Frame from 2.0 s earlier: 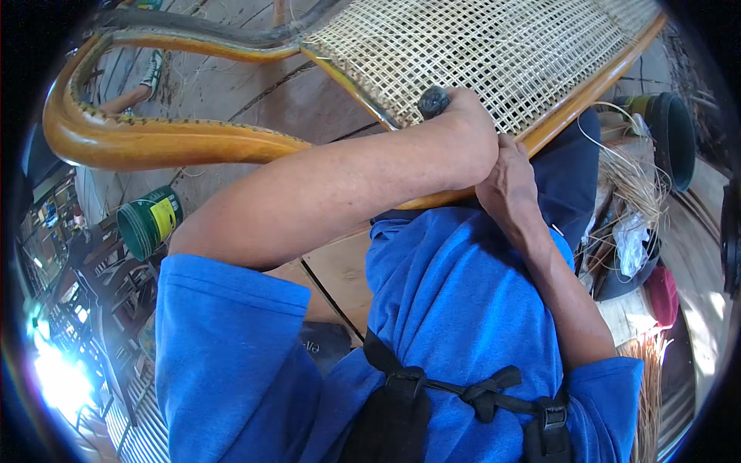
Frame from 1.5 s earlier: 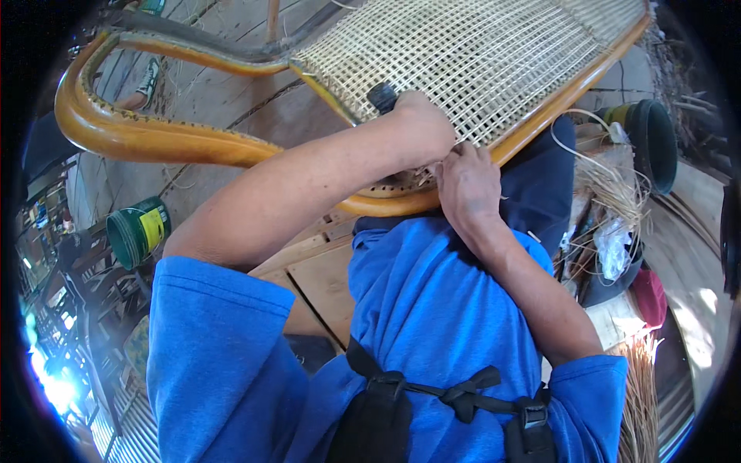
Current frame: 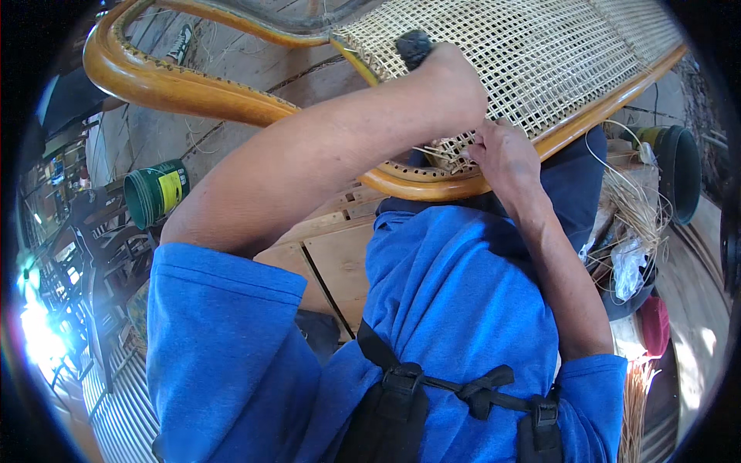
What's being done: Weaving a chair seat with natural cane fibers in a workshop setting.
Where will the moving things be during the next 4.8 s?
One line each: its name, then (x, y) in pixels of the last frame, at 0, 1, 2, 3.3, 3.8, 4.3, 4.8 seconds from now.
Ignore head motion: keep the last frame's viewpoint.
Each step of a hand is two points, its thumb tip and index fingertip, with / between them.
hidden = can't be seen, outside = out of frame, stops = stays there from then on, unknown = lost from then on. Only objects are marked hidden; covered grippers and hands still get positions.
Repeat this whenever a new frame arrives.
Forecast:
knife with black wrapped handle: (417, 52) (420, 123) (434, 137) (427, 101) (456, 87) (440, 77) (454, 59)
short thin cane strand: (446, 154) (474, 160) (486, 161) (462, 166) stops
left hand: (445, 113)/(439, 109) (429, 138)/(410, 132) (426, 150)/(414, 152) (448, 124)/(440, 122) (474, 146)/(467, 143) (465, 140)/(461, 135) (459, 135)/(468, 130)
right hand: (472, 150)/(482, 141) (508, 167)/(513, 172) (510, 162)/(519, 165) (488, 166)/(491, 168) (489, 167)/(494, 161) (484, 160)/(494, 159) (488, 161)/(493, 157)

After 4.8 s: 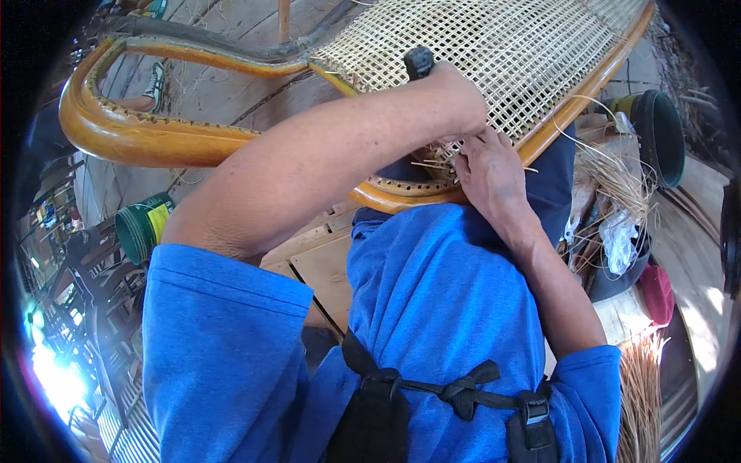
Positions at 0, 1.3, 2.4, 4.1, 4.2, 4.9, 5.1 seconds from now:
knife with black wrapped handle: (420, 66) (353, 63) (337, 160) (447, 150) (447, 149) (430, 172) (435, 166)
short thin cane strand: (440, 166) (441, 159) (444, 172) (484, 164) (484, 164) (476, 164) (473, 164)
left hand: (434, 139)/(443, 132) (419, 116)/(412, 111) (408, 154)/(400, 159) (438, 156)/(424, 153) (437, 155)/(424, 154) (430, 175)/(424, 171) (431, 172)/(423, 167)
right hand: (465, 159)/(470, 154) (445, 143)/(439, 145) (458, 171)/(467, 177) (507, 164)/(507, 167) (508, 163)/(507, 167) (505, 165)/(509, 163) (501, 164)/(506, 164)

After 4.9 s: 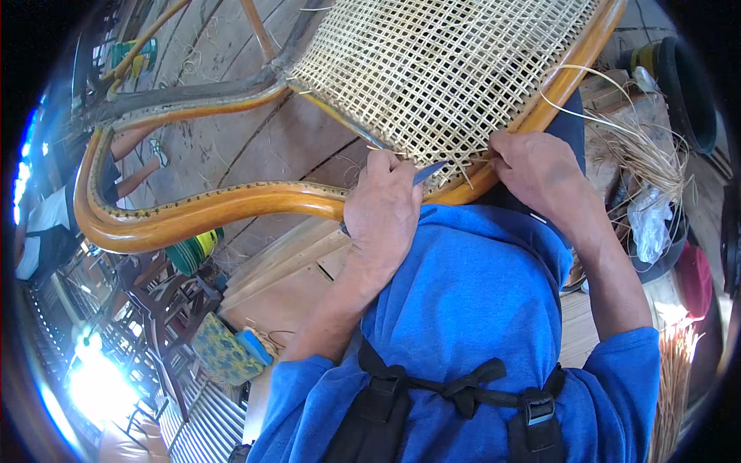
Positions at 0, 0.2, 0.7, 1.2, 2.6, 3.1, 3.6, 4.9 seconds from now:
knife with black wrapped handle: (415, 178) (421, 170) (410, 172) (402, 174) (385, 139) (420, 148) (446, 179) (322, 162)
short thin cane strand: (463, 161) (462, 161) (463, 162) (475, 162) (419, 167) (431, 167) (481, 169) (425, 164)
left hand: (415, 181)/(407, 178) (417, 176)/(408, 173) (405, 184)/(400, 173) (394, 180)/(390, 175) (392, 148)/(386, 145) (414, 146)/(414, 137) (452, 186)/(441, 173) (377, 164)/(375, 165)
right hand: (497, 156)/(504, 153) (494, 156)/(502, 154) (486, 162)/(499, 160) (504, 152)/(513, 150) (438, 157)/(442, 155) (442, 153)/(439, 146) (529, 202)/(516, 196) (435, 153)/(434, 143)

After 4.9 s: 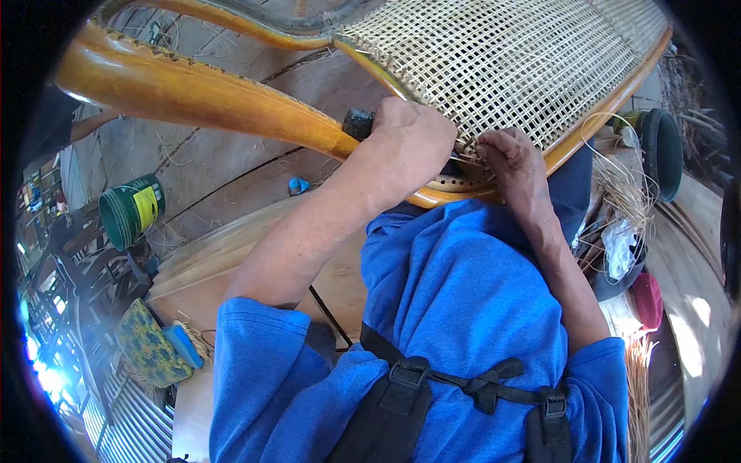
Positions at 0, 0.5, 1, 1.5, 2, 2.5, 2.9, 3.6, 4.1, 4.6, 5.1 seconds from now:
knife with black wrapped handle: (365, 125) (373, 127) (375, 122) (360, 121) (350, 124) (438, 133) (435, 156) (437, 144) (435, 136) (422, 136) (425, 139)
left hand: (432, 143)/(422, 144) (433, 144)/(427, 145) (434, 145)/(434, 144) (425, 140)/(423, 146) (434, 124)/(426, 129) (440, 140)/(426, 137) (445, 162)/(417, 159) (445, 152)/(435, 147) (444, 143)/(432, 151) (434, 143)/(433, 158) (436, 144)/(432, 155)
right hand: (482, 150)/(480, 141) (484, 162)/(494, 165) (482, 160)/(501, 161) (491, 156)/(493, 154) (482, 154)/(485, 156) (474, 152)/(482, 153) (475, 147)/(472, 150) (473, 148)/(470, 148) (470, 147)/(466, 149) stops

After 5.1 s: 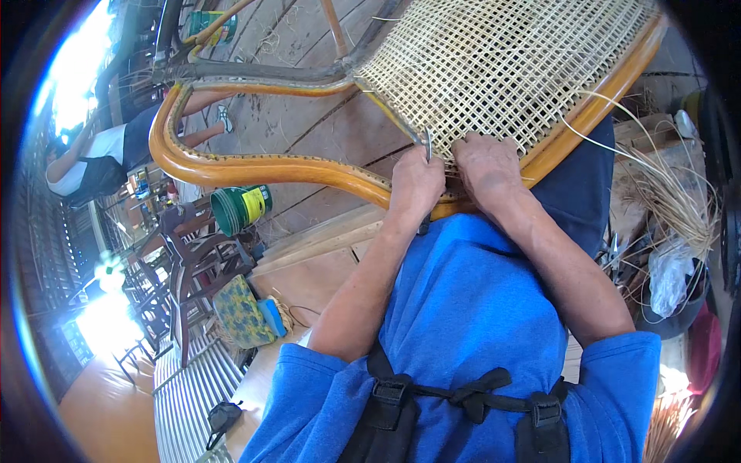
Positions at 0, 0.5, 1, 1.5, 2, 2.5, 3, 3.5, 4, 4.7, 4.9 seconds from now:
knife with black wrapped handle: (427, 157) (417, 166) (429, 176) (370, 203) (373, 212) (385, 193) (437, 161) (442, 160) (431, 161) (443, 159) (441, 159)
short thin cane strand: hidden (445, 173) (448, 175) (454, 179) (456, 179) (448, 174) (491, 176) (482, 176) stops
left hand: (435, 161)/(439, 170) (427, 174)/(415, 178) (430, 176)/(420, 181) (443, 167)/(423, 178) (444, 169)/(423, 181) (433, 165)/(411, 179) (446, 166)/(433, 164) (442, 164)/(435, 163) (439, 165)/(430, 161) (440, 165)/(434, 164) (437, 168)/(431, 167)
right hand: (468, 162)/(463, 160) (464, 162)/(467, 164) (464, 163)/(467, 163) (470, 165)/(471, 164) (471, 161)/(470, 160) (463, 159)/(468, 153) (530, 179)/(539, 176) (518, 175)/(523, 173) (523, 174)/(523, 174) (523, 181)/(530, 183) (529, 183)/(535, 184)

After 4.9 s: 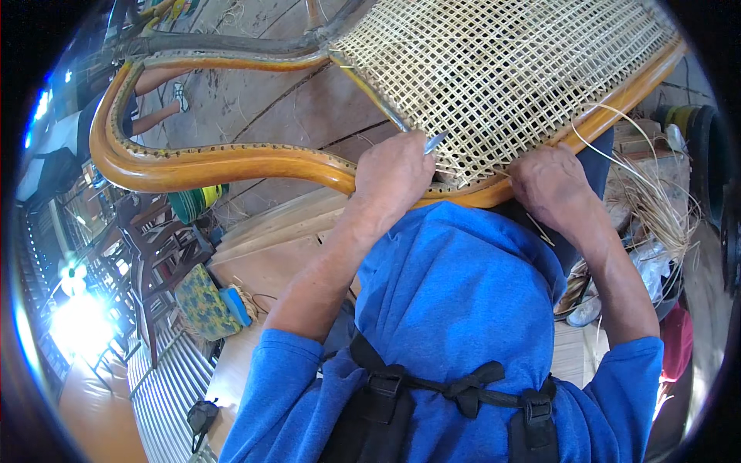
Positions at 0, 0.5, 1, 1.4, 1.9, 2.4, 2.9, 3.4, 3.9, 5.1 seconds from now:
knife with black wrapped handle: (427, 148) (434, 148) (393, 142) (443, 158) (487, 143) (499, 157) (502, 152) (504, 159) (490, 147) (462, 172)
metal shears with black handles: (597, 259) (597, 259) (597, 259) (597, 259) (591, 265) (575, 324) (541, 265) (530, 235) (600, 285) (587, 282)
short thin cane strand: (475, 172) (478, 173) (487, 168) (500, 169) (511, 170) (518, 172) (517, 175) (515, 168) hidden hidden
left hand: (424, 157)/(415, 156) (425, 156)/(419, 156) (411, 156)/(398, 154) (459, 167)/(443, 162) (487, 169)/(469, 160) (498, 173)/(492, 161) (502, 168)/(492, 161) (501, 172)/(494, 162) (489, 161)/(490, 150) (476, 182)/(473, 179)
right hand: (523, 181)/(528, 182) (517, 181)/(529, 181) (623, 200)/(623, 207) (571, 273)/(572, 278) (566, 261)/(577, 261) (570, 315)/(578, 296) (526, 237)/(540, 255) (514, 219)/(533, 238) (584, 270)/(591, 279) (686, 169)/(684, 168)

